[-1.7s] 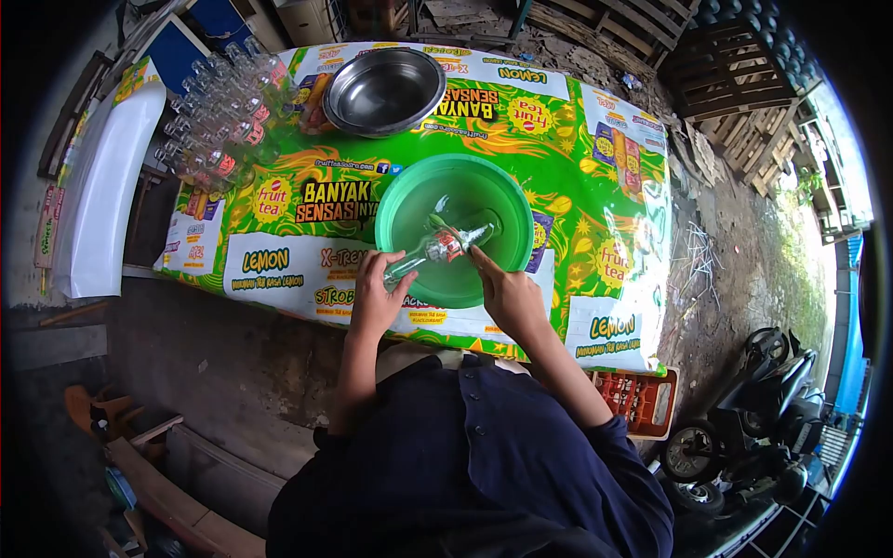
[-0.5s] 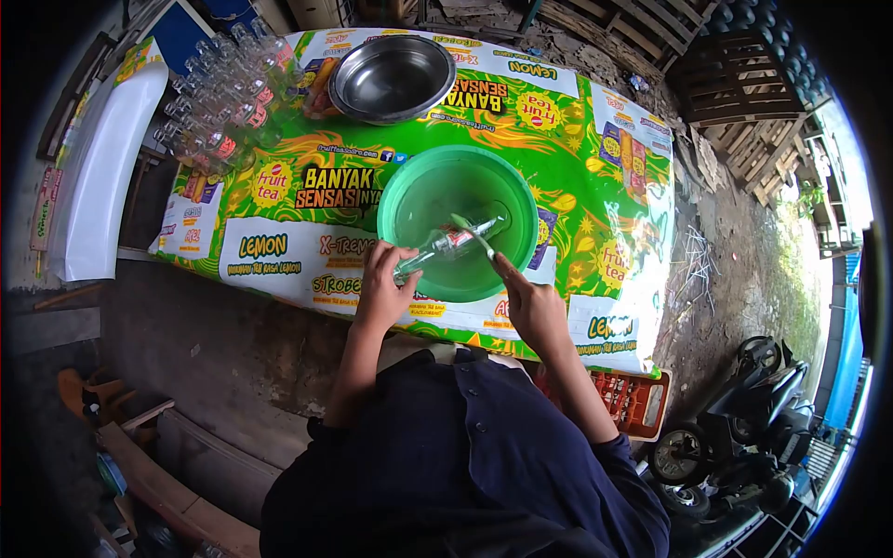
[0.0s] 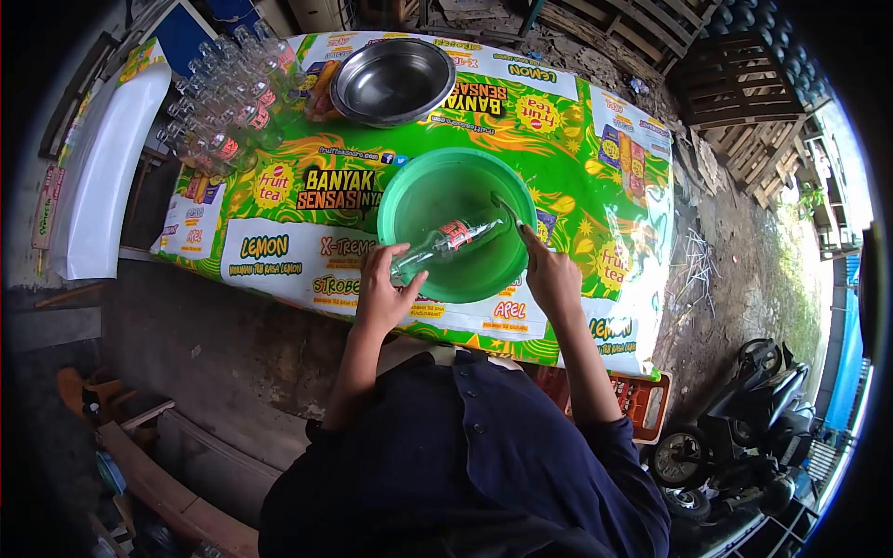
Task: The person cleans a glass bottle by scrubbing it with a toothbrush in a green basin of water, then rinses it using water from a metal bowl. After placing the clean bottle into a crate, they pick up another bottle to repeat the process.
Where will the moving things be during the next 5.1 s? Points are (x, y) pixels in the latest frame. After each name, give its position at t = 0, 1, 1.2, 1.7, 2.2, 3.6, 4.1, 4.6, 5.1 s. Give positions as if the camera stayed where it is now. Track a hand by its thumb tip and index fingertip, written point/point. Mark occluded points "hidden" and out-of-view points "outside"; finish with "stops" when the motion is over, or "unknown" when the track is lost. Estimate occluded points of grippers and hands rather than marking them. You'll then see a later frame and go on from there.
clear glass bottle with red label: (446, 241) (446, 252) (445, 249) (442, 246) (446, 252) (444, 239) (450, 234) (449, 225) (445, 221)
green and white toothbrush: (516, 220) (469, 248) (496, 233) (504, 240) (519, 234) (513, 231) (520, 231) (515, 225) (505, 242)
left hand: (417, 270)/(408, 249) (416, 275)/(411, 255) (416, 271)/(411, 252) (414, 273)/(409, 256) (412, 273)/(409, 260) (419, 266)/(415, 239) (423, 256)/(410, 240) (422, 250)/(408, 234) (420, 239)/(406, 224)
right hand: (531, 250)/(525, 228) (493, 285)/(481, 258) (508, 263)/(501, 241) (519, 276)/(511, 250) (529, 260)/(525, 241) (526, 257)/(521, 236) (525, 266)/(524, 245) (516, 253)/(518, 236) (508, 268)/(508, 258)

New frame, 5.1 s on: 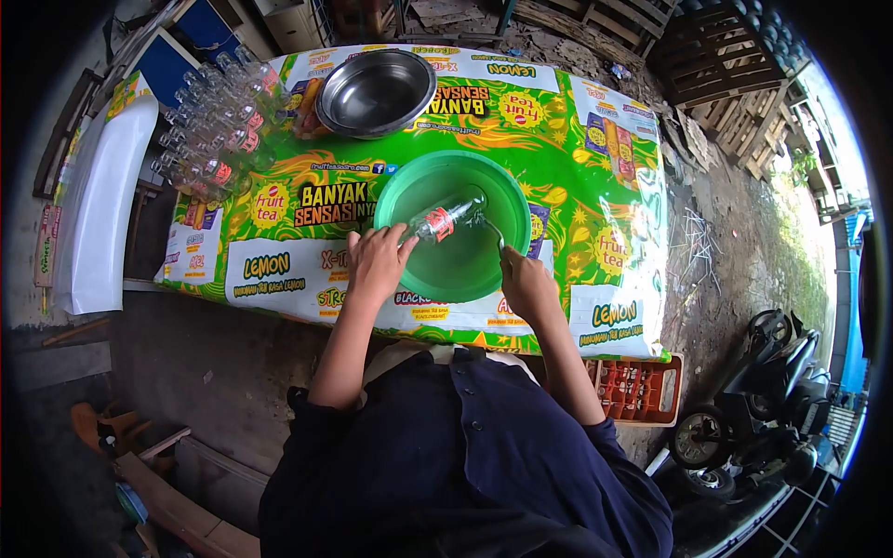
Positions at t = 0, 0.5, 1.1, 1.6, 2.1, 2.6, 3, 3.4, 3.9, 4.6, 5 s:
clear glass bottle with red label: (440, 223) (436, 222) (435, 215) (437, 221) (446, 235) (447, 235) (425, 234) (424, 234) (430, 209) (417, 219) (419, 231)
green and white toothbrush: (500, 237) (507, 226) (501, 224) (515, 227) (509, 232) (497, 242) (507, 219) (404, 160) (455, 138) (502, 143) (495, 222)
left hand: (417, 243)/(401, 230) (415, 248)/(400, 236) (409, 236)/(394, 229) (406, 256)/(391, 244) (410, 275)/(411, 276) (403, 274)/(410, 277) (393, 264)/(390, 275) (412, 240)/(395, 240) (434, 200)/(417, 210) (397, 276)/(378, 241) (399, 271)/(381, 234)
right hand: (505, 262)/(504, 253) (513, 242)/(512, 247) (503, 235)/(504, 233) (521, 251)/(521, 241) (513, 259)/(516, 245) (500, 257)/(499, 241) (517, 263)/(526, 269) (425, 259)/(423, 214) (429, 226)/(433, 186) (463, 194)/(482, 205) (503, 252)/(510, 248)

